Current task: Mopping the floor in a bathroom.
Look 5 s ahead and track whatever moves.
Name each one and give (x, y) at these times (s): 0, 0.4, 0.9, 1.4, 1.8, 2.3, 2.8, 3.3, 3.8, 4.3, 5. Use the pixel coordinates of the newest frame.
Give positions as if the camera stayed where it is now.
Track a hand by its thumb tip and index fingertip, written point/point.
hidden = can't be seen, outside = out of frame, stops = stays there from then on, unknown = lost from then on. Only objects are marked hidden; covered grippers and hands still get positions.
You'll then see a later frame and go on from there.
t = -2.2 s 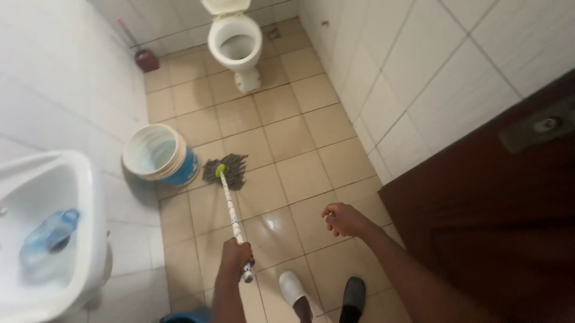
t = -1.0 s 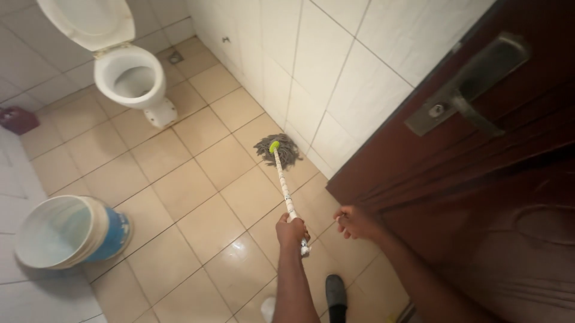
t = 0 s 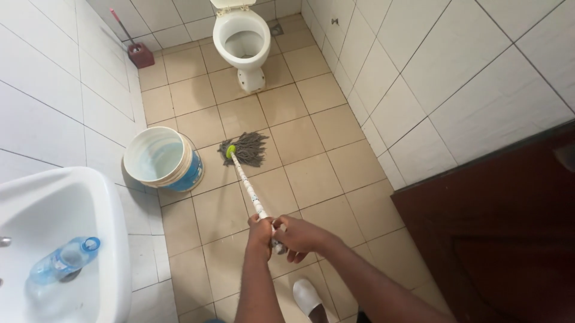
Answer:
string mop with white handle: (247, 184) (254, 171) (247, 164) (223, 140) (221, 111) (221, 78) (237, 91) (261, 171) (257, 275) (231, 242) (212, 140)
left hand: (271, 218)/(260, 215) (274, 196)/(280, 197) (172, 141)/(180, 139) (140, 146)/(154, 144) (137, 121)/(149, 125) (146, 133)/(158, 139) (152, 196)/(165, 192) outside/(184, 319) outside outside (135, 311)/(144, 291)
right hand: (274, 234)/(276, 228) (291, 213)/(294, 199) (290, 197)/(282, 190) (253, 167)/(257, 161) (265, 134)/(263, 130) (259, 79)/(262, 77) (278, 73)/(276, 73) (302, 138)/(299, 135) (301, 218)/(287, 220) (263, 179)/(250, 183) (235, 96)/(231, 97)

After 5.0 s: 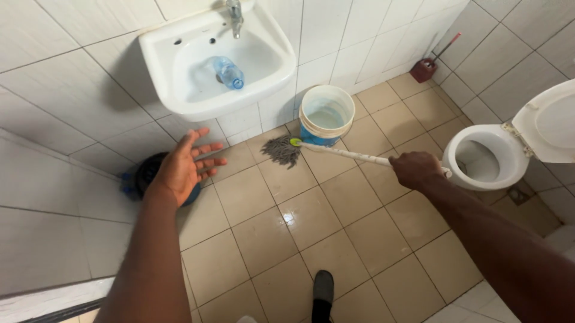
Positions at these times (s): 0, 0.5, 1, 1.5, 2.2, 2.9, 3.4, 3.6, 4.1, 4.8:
string mop with white handle: (344, 153) (280, 188) (251, 207) (353, 168) (275, 197) (202, 219) (279, 202) (303, 186) (238, 205) (266, 196)
left hand: (192, 129)/(208, 131) (97, 195)/(128, 183) (44, 231)/(83, 218) (154, 166)/(175, 169) (106, 192)/(131, 192) (6, 246)/(50, 236) (73, 212)/(100, 209) (83, 201)/(109, 198) (45, 210)/(79, 206) (2, 194)/(60, 178)
right hand: (396, 166)/(394, 163) (337, 199)/(329, 190) (312, 214)/(307, 207) (426, 166)/(434, 158) (326, 187)/(344, 183) (243, 210)/(249, 207) (339, 190)/(352, 183) (364, 174)/(380, 168) (294, 193)/(307, 189) (323, 179)/(334, 172)

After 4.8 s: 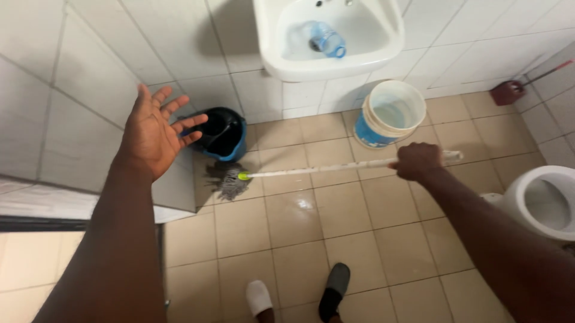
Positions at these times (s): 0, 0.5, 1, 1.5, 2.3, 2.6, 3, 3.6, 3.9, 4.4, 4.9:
string mop with white handle: (323, 168) (395, 162) (298, 174) (337, 184) (312, 187) (284, 195) (386, 179) (467, 168) (430, 162) (306, 175) (300, 172)
left hand: (138, 82)/(170, 88) (171, 93)/(194, 100) (129, 110)/(157, 114) (146, 107)/(172, 112) (144, 112)/(174, 117) (123, 113)/(159, 120) (192, 95)/(213, 105) (213, 95)/(235, 108) (177, 98)/(204, 109) (123, 120)/(163, 125) (106, 112)/(148, 120)
right hand: (389, 167)/(403, 163) (483, 159)/(501, 157) (359, 175)/(366, 172) (422, 187)/(436, 181) (395, 202)/(398, 194) (348, 209)/(354, 207) (485, 187)/(493, 184) outside (534, 162)/(536, 159) (387, 178)/(383, 167) (374, 170)/(380, 168)

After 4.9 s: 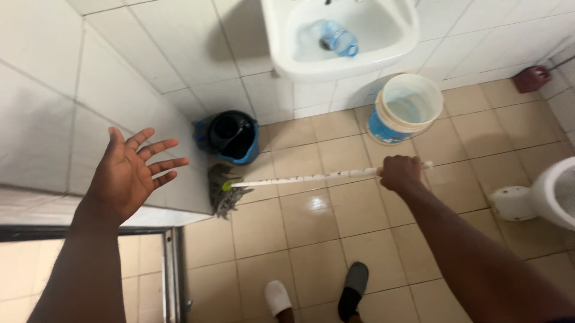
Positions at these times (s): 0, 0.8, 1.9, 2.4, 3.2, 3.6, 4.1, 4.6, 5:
string mop with white handle: (305, 178) (467, 167) (300, 191) (415, 176) (430, 162) (352, 151) (324, 152) (426, 167) (461, 160)
left hand: (109, 126)/(152, 131) (251, 87)/(266, 103) (111, 144)/(152, 149) (268, 90)/(279, 106) (326, 51)/(327, 75) (224, 29)/(238, 57) (169, 15)/(197, 45) (266, 24)/(285, 54) (332, 37)/(340, 66)
right hand: (380, 175)/(387, 172) outside (365, 196)/(374, 193) (500, 203)/(513, 202) (489, 198)/(500, 205) (396, 182)/(405, 186) (375, 183)/(383, 183) (486, 204)/(500, 208) (524, 197)/(537, 203)

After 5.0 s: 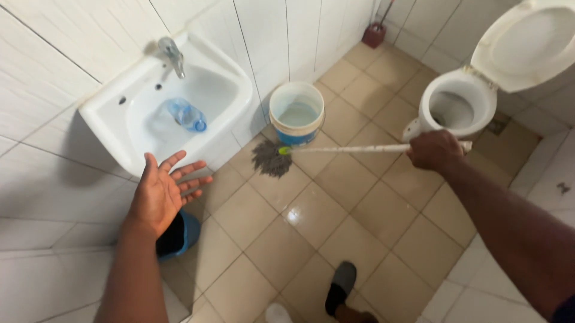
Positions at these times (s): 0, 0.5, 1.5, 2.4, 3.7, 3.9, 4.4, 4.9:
string mop with white handle: (350, 149) (295, 190) (323, 201) (438, 189) (370, 286) outside outside (454, 302)
left hand: (144, 151)/(185, 154) (84, 192)/(143, 185) (126, 166)/(185, 151) (324, 84)/(339, 100) (362, 192)/(374, 209) (399, 251)/(406, 263) (414, 248)/(414, 261) (435, 145)/(431, 167)
right hand: (408, 155)/(419, 154) (351, 190)/(361, 183) (392, 200)/(400, 195) (513, 246)/(514, 241) outside outside outside outside

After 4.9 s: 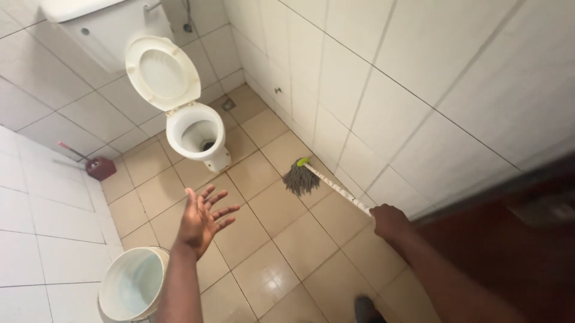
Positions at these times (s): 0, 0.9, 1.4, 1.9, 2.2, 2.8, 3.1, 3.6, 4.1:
string mop with white handle: (332, 184) (293, 112) (298, 125) (323, 174) (333, 184) (277, 134) (261, 123) (272, 142) (306, 195)
left hand: (186, 190)/(214, 187) (200, 115)/(223, 117) (209, 133)/(232, 135) (227, 147)/(254, 148) (210, 151)/(240, 150) (182, 123)/(212, 123) (170, 128)/(200, 129) (179, 144)/(208, 144) (170, 180)/(211, 173)
right hand: (378, 223)/(374, 218) (329, 136)/(325, 131) (328, 152)/(327, 149) (370, 197)/(363, 194) (387, 204)/(383, 197) (318, 153)/(315, 148) (297, 141)/(295, 137) (312, 159)/(307, 153) (358, 218)/(351, 208)

